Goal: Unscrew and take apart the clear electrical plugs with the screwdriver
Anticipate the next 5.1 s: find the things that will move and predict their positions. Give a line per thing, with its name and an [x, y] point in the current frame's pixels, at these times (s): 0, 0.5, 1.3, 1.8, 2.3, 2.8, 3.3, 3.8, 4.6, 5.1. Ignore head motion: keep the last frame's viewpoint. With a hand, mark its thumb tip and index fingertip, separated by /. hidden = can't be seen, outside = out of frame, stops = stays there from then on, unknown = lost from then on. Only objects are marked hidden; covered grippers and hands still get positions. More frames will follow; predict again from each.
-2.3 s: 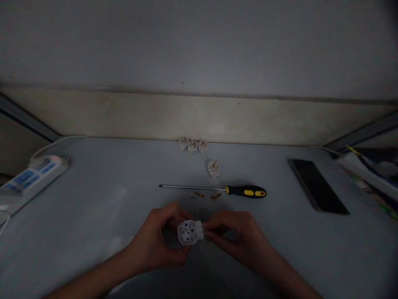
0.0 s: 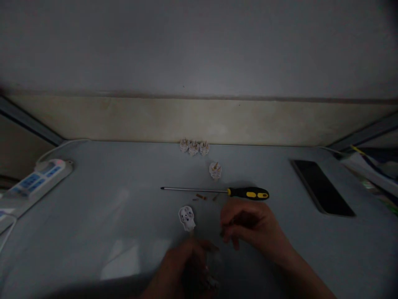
clear plastic plug half: [212, 267] [208, 260] [210, 263] [212, 269] [214, 272] [205, 254] [205, 254] [205, 255] [202, 254] [198, 252]
brass plug pin: [223, 233] [215, 245] hidden hidden hidden hidden hidden hidden hidden hidden
brass plug pin: [201, 197] [201, 197] [201, 197] [201, 197] [203, 199] [202, 250] [202, 250] hidden hidden hidden
brass plug pin: [215, 198] [215, 198] [215, 198] [215, 198] [215, 198] [215, 198] [215, 198] [215, 198] [214, 208] [205, 252]
left hand: [210, 296]/[208, 272] [209, 295]/[207, 241] outside/[206, 245] outside/[208, 250] outside/[210, 249] [209, 282]/[205, 234] [205, 277]/[203, 232] [210, 282]/[207, 236] [207, 280]/[202, 234] [206, 279]/[195, 233]
right hand: [222, 232]/[224, 226] [214, 255]/[218, 245] [206, 256]/[208, 250] [214, 210]/[205, 201] [210, 202]/[207, 201] [212, 245]/[205, 249] [213, 250]/[205, 256] [210, 251]/[201, 249] [217, 208]/[213, 208] [213, 248]/[207, 248]

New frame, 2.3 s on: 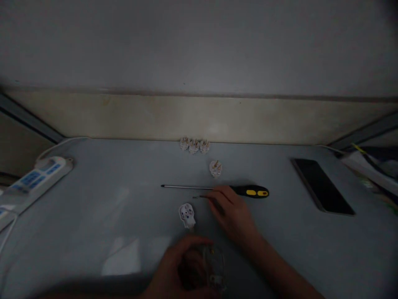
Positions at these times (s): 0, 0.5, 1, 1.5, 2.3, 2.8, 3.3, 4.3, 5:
clear plastic plug half: [215, 267] [206, 251] [207, 250] [207, 251] [204, 249] [200, 247] [201, 248] [202, 244] [212, 220]
brass plug pin: [203, 196] [202, 245] [202, 246] hidden hidden hidden hidden hidden hidden
brass plug pin: [214, 196] [214, 196] [214, 196] [214, 196] [216, 204] [207, 247] [211, 250] hidden hidden
left hand: outside/[211, 245] [209, 277]/[205, 231] [206, 272]/[203, 229] [210, 277]/[207, 232] [208, 275]/[203, 230] [206, 274]/[195, 229] [206, 274]/[196, 230] [206, 275]/[198, 226] [184, 222]/[190, 197]
right hand: [210, 199]/[207, 199] [212, 241]/[206, 245] [213, 246]/[206, 252] [210, 247]/[202, 245] [217, 205]/[213, 205] [213, 244]/[208, 244] [215, 246]/[213, 249] [219, 234]/[204, 220] [223, 233]/[203, 213]

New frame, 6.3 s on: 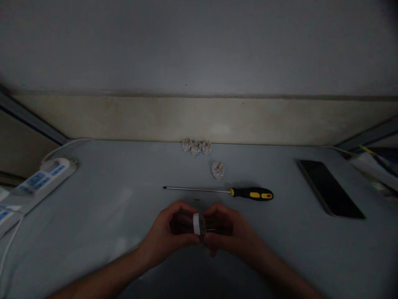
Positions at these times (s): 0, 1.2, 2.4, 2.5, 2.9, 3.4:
white plastic plug half: [197, 224] [195, 228] [202, 223] [201, 221] [203, 232] [204, 228]
clear plastic plug half: [202, 227] [200, 228] [200, 227] [199, 225] [204, 237] [204, 228]
left hand: [203, 244]/[196, 218] [202, 245]/[197, 218] [196, 221]/[203, 216] [196, 220]/[202, 214] [202, 229]/[207, 226] [193, 213]/[200, 204]
right hand: [201, 242]/[203, 223] [200, 240]/[200, 221] [197, 236]/[183, 227] [198, 233]/[188, 231] [201, 224]/[212, 241] [252, 190]/[250, 200]

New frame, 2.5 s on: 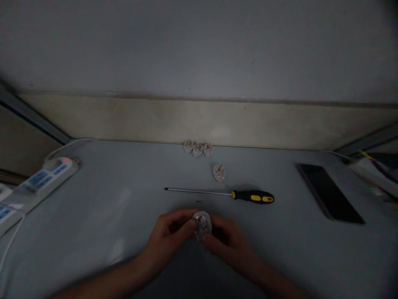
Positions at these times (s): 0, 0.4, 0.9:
white plastic plug half: [203, 223] [206, 234] [206, 231]
clear plastic plug half: [201, 227] [207, 239] [206, 230]
left hand: [199, 222]/[205, 216] [205, 231]/[210, 228] [196, 215]/[202, 206]
right hand: [201, 235]/[191, 233] [204, 225]/[215, 243] [255, 193]/[253, 203]

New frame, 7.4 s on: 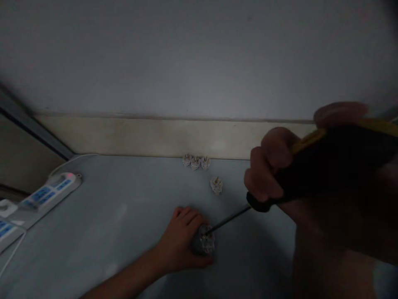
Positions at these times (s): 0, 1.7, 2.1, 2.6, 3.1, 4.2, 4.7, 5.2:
black and yellow screwdriver: [259, 201] hidden [264, 192] [262, 192] [261, 194] [266, 194] [260, 195] [259, 195]

